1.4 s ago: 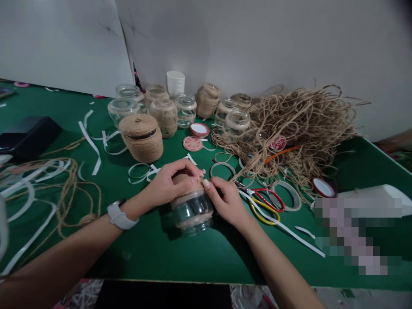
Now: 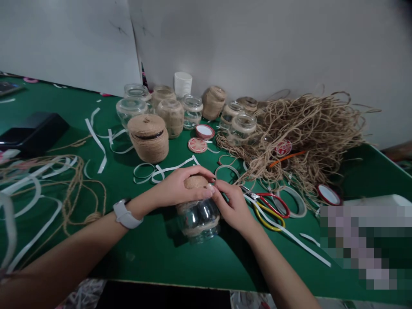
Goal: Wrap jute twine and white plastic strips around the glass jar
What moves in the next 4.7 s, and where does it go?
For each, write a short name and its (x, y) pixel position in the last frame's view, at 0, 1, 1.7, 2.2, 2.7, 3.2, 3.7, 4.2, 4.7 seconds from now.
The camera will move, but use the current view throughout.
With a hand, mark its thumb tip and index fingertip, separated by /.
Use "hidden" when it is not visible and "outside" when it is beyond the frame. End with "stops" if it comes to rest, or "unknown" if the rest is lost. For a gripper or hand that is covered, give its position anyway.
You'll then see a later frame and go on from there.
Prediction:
glass jar half wrapped in twine: (199, 209) (203, 208) (199, 208) (201, 183) (200, 174) (204, 167) (207, 169) (202, 168) (202, 168)
jute twine strand: (241, 179) (245, 179) (243, 179) (243, 174) (245, 170) (249, 167) (253, 167) (247, 167) (247, 167)
left hand: (213, 191)/(215, 180) (210, 191)/(216, 184) (213, 192)/(213, 181) (203, 148)/(209, 159) (206, 160)/(197, 159) (210, 155)/(206, 147) (212, 165)/(205, 147) (207, 158)/(202, 148) (205, 160)/(202, 147)
right hand: (208, 186)/(217, 202) (211, 184)/(219, 199) (210, 186)/(218, 202) (213, 161)/(219, 177) (217, 159)/(221, 175) (219, 160)/(225, 176) (229, 157)/(230, 176) (218, 163)/(221, 179) (217, 163)/(223, 180)

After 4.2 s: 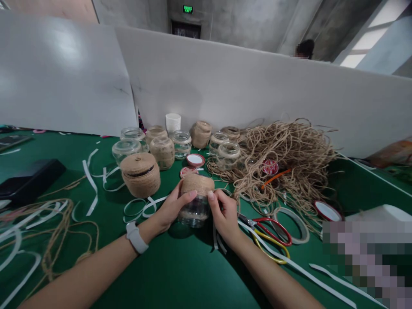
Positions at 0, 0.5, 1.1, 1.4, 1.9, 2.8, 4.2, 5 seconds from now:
left hand: (198, 189)/(195, 178) (196, 191)/(195, 177) (196, 186)/(194, 177) (201, 196)/(198, 176) (198, 195)/(198, 176) (199, 194)/(199, 178) (201, 194)/(199, 176) (203, 197)/(201, 180)

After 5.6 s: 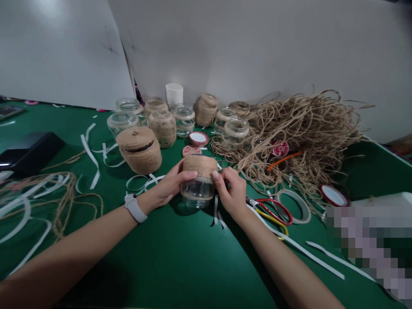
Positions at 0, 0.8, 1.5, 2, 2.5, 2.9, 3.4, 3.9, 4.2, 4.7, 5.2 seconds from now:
glass jar half wrapped in twine: (198, 181) (197, 182) (198, 181) (194, 184) (187, 184) (187, 191) (192, 200) stops
thin roll of white tape: hidden hidden hidden (230, 190) (224, 178) (239, 180) (218, 174) (204, 166) (207, 161) (210, 160) (220, 166)
jute twine strand: (241, 168) (241, 166) (235, 164) (226, 173) (224, 177) stops
left hand: (200, 173)/(200, 159) (200, 170)/(200, 160) (202, 169)/(200, 159) (200, 168)/(192, 152) (191, 167)/(190, 161) (194, 173)/(195, 165) (188, 178)/(200, 174) (186, 169)/(188, 177) (193, 176)/(193, 179) (190, 169)/(193, 174) (197, 174)/(201, 179)
right hand: (214, 172)/(223, 189) (217, 171)/(223, 187) (226, 165)/(222, 171) (232, 163)/(229, 157) (218, 186)/(220, 185) (257, 164)/(252, 182) (236, 147)/(233, 176) (227, 161)/(219, 167) (227, 166)/(219, 167) (229, 169)/(220, 172) (244, 168)/(235, 172)

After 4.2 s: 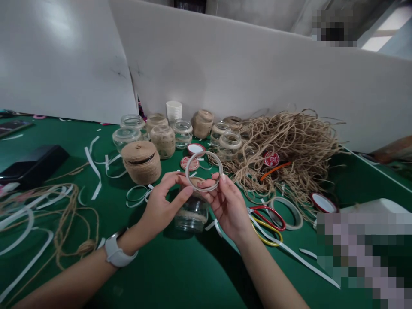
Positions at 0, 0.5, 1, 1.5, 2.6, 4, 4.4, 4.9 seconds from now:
thin roll of white tape: (204, 172) (207, 171) (216, 176) (211, 174) (231, 197) (228, 204) (227, 216) (233, 219)
left hand: (191, 186)/(192, 188) (189, 180)/(192, 184) (194, 184)/(199, 189) (189, 184)/(188, 193) (193, 191)/(183, 200) (193, 190)/(171, 197) (194, 191)/(195, 173) (197, 192)/(201, 179)
right hand: (221, 176)/(214, 178) (224, 179)/(216, 182) (235, 179)/(228, 181) (231, 178)/(224, 181) (236, 183)/(243, 208) (223, 189)/(225, 195) (214, 200)/(210, 204) (211, 199)/(225, 208)

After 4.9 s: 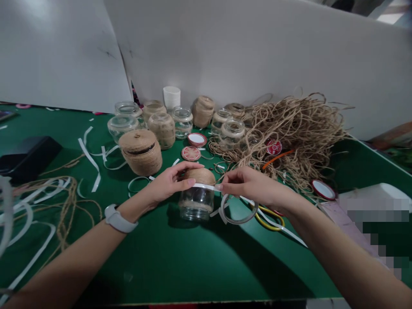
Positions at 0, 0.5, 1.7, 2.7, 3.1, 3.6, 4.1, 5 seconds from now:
glass jar half wrapped in twine: (197, 195) (198, 194) (193, 183) (200, 169) (203, 169) (212, 185) (216, 186) (223, 185)
thin roll of white tape: (238, 206) (235, 206) (225, 207) (222, 182) (211, 185) (197, 189) (183, 192) (185, 203)
left hand: (201, 181)/(203, 168) (200, 181)/(203, 168) (207, 178)/(194, 158) (216, 153)/(205, 146) (221, 157)/(206, 142) (221, 158)/(212, 150) (203, 165)/(198, 179) (205, 191)/(201, 196)
right hand: (216, 188)/(230, 195) (216, 191)/(224, 198) (218, 193)/(219, 196) (211, 178)/(212, 178) (218, 183)/(216, 181) (220, 177)/(204, 177) (226, 179)/(208, 182) (236, 170)/(214, 179)

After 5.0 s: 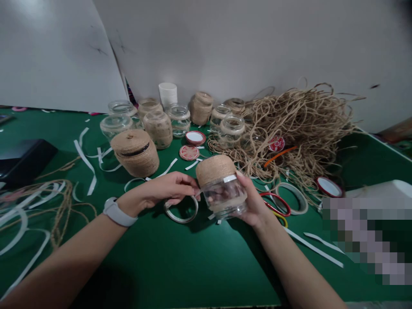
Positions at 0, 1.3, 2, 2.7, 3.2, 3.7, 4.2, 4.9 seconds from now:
glass jar half wrapped in twine: (221, 186) (223, 177) (221, 176) (207, 172) (198, 163) stops
thin roll of white tape: (181, 206) (178, 201) (210, 209) (208, 222) (209, 204) (220, 215) (232, 214) (228, 204)
left hand: (202, 193)/(198, 198) (202, 186)/(197, 191) (202, 184)/(193, 192) (207, 195)/(200, 150) (205, 177)/(189, 149) (207, 178)/(194, 152) (207, 177)/(195, 156) (204, 174)/(196, 158)
right hand: (234, 170)/(212, 180) (221, 174)/(223, 166) (230, 175)/(223, 165) unknown

